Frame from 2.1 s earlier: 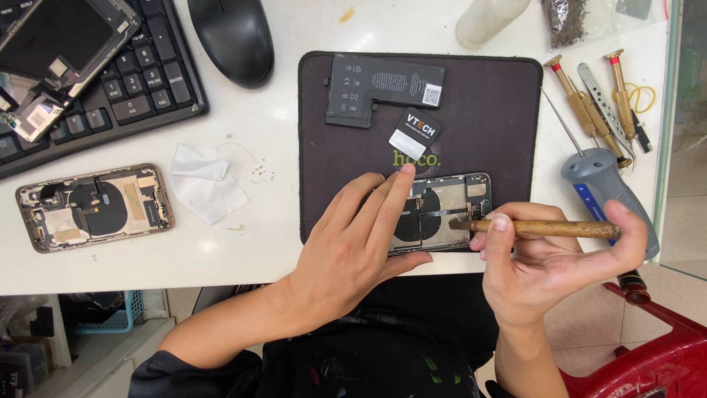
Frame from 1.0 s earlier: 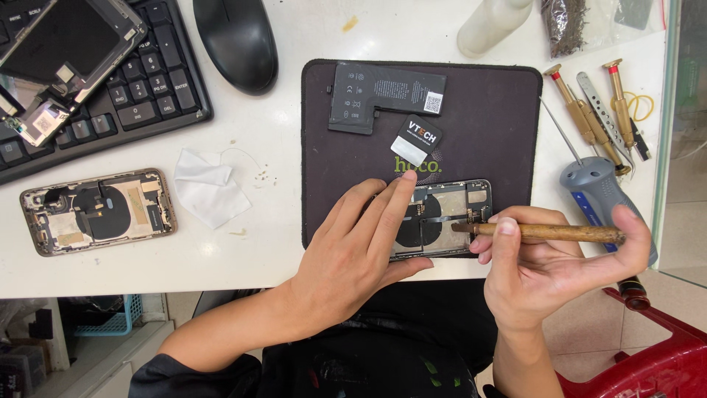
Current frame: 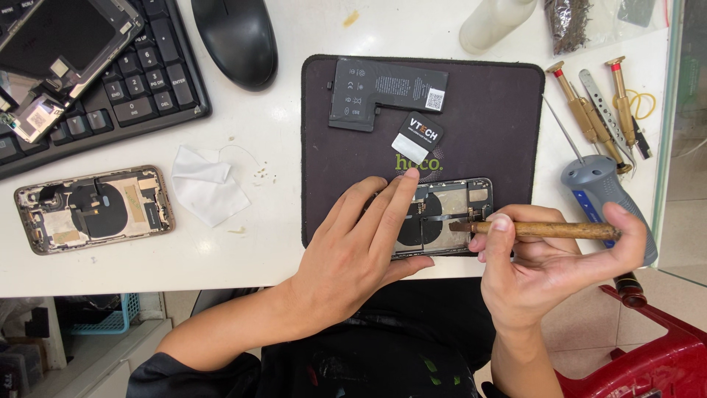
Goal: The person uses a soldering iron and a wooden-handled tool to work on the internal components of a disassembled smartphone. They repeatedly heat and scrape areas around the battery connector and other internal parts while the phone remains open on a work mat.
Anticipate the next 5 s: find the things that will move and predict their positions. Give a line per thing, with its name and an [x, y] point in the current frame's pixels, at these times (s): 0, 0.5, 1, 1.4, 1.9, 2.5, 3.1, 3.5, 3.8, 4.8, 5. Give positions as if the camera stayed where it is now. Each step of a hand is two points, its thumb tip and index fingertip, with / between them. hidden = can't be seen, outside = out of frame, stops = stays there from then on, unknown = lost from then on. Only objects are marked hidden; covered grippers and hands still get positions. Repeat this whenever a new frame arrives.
wooden-handled scraper tool: [535, 229] [537, 230] [538, 231] [541, 228] [541, 229] [546, 238] [547, 238] [540, 234] [547, 236] [551, 234] [545, 231]
right hand: [506, 211]/[594, 209] [508, 210]/[594, 210] [513, 210]/[597, 213] [511, 209]/[603, 203] [515, 211]/[604, 208] [523, 214]/[611, 225] [522, 214]/[613, 222] [517, 212]/[604, 217] [525, 213]/[615, 220] [524, 211]/[617, 213] [522, 210]/[610, 211]

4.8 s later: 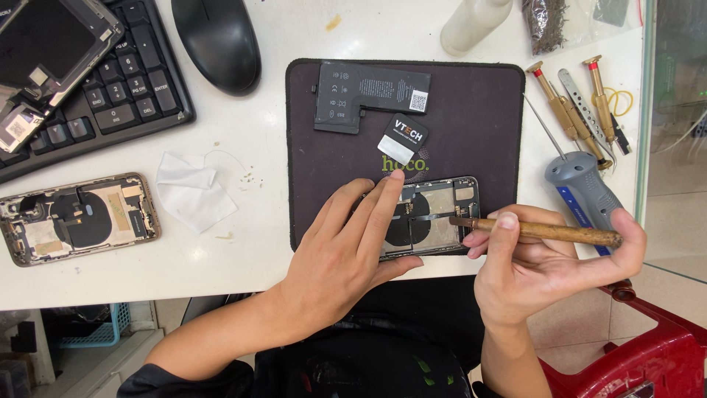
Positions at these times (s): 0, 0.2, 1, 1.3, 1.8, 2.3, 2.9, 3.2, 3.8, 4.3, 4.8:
wooden-handled scraper tool: [535, 230] [529, 227] [527, 231] [531, 231] [530, 230] [527, 226] [527, 224] [524, 225] stops
right hand: [508, 209]/[597, 207] [506, 208]/[590, 206] [505, 210]/[591, 214] [510, 210]/[594, 212] [508, 209]/[590, 211] [507, 207]/[587, 207] [504, 205]/[589, 202] [501, 205]/[584, 204] [500, 208]/[579, 208] stops

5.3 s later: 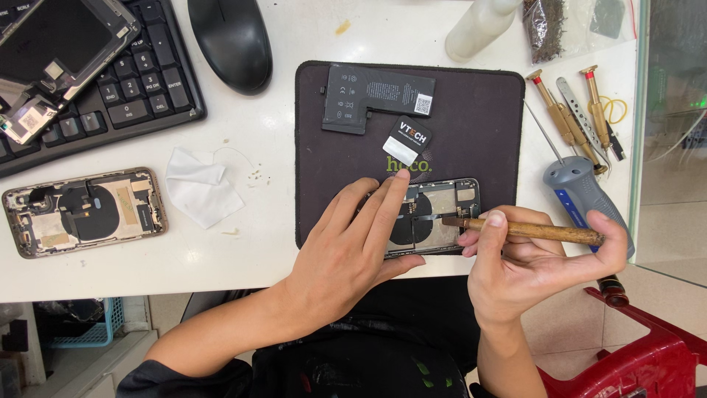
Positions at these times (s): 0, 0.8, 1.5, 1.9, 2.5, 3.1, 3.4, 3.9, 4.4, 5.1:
wooden-handled scraper tool: [523, 229] [520, 223] [554, 223] [558, 226] [561, 230] [561, 229] [561, 231] [532, 235] [520, 232] [519, 229]
left hand: [418, 264]/[398, 172] [417, 265]/[398, 173] [435, 240]/[432, 236] [443, 247]/[432, 241] [442, 232]/[439, 227] [449, 302]/[450, 290] [444, 361]/[436, 354] [421, 278]/[417, 189] [410, 259]/[404, 175] [409, 258]/[403, 173]
right hand: [501, 208]/[576, 209] [496, 207]/[574, 201] [540, 213]/[616, 193] [546, 216]/[615, 194] [547, 222]/[616, 198] [544, 221]/[613, 197] [540, 220]/[615, 198] [498, 216]/[589, 210] [489, 214]/[562, 217] [491, 211]/[563, 204]

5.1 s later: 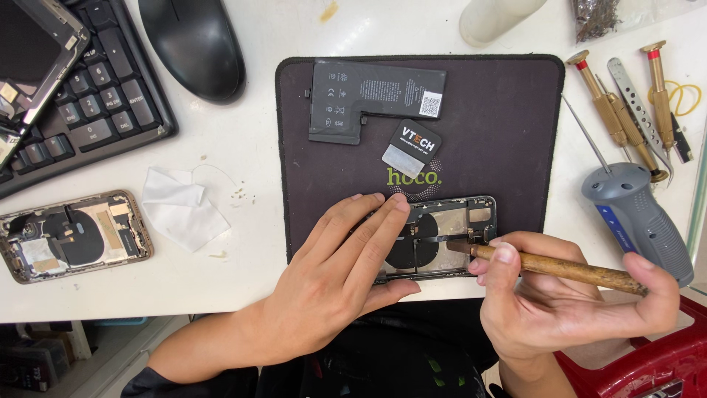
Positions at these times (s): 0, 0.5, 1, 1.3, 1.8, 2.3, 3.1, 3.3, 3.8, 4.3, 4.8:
left hand: [411, 292]/[400, 202] [411, 294]/[400, 203] [411, 293]/[398, 206] [410, 293]/[397, 206] [409, 295]/[396, 207] [409, 294]/[396, 208] [406, 296]/[394, 210] [407, 295]/[394, 209] [406, 295]/[395, 209] [407, 297]/[397, 212] [410, 296]/[408, 219]
right hand: [511, 237]/[604, 243] [512, 240]/[604, 264] [512, 232]/[606, 238] [513, 233]/[607, 249] [510, 233]/[602, 244] [508, 235]/[599, 244] [513, 236]/[609, 242] [509, 237]/[604, 251] [512, 234]/[609, 236] [514, 233]/[613, 236] [510, 236]/[603, 243]

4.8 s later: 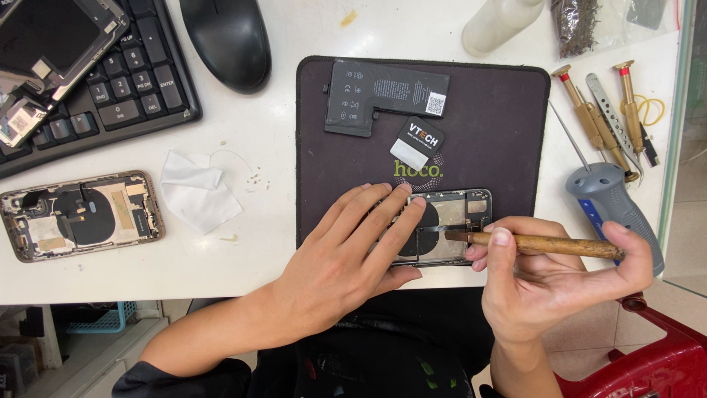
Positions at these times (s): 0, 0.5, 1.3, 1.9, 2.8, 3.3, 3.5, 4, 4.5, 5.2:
wooden-handled scraper tool: [534, 243] [538, 244] [533, 243] [541, 243] [530, 244] [543, 246] [543, 250] [535, 258] [544, 263] [537, 259]
right hand: [506, 222]/[588, 223] [506, 224]/[592, 218] [504, 224]/[588, 218] [513, 222]/[603, 215] [501, 226]/[588, 216] [513, 225]/[599, 217] [518, 229]/[608, 224] [506, 235]/[590, 238] [519, 237]/[606, 247] [508, 237]/[592, 239]

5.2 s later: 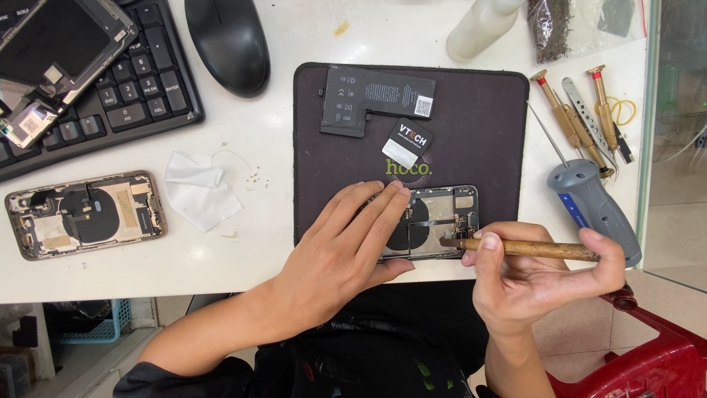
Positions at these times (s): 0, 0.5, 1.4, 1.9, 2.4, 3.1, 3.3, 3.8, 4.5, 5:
right hand: [493, 228]/[569, 226] [499, 229]/[575, 230] [495, 229]/[570, 234] [499, 229]/[575, 238] [500, 231]/[579, 236] [503, 229]/[582, 233] [498, 229]/[577, 230] [502, 231]/[581, 236] [499, 227]/[570, 235] [502, 228]/[573, 233]

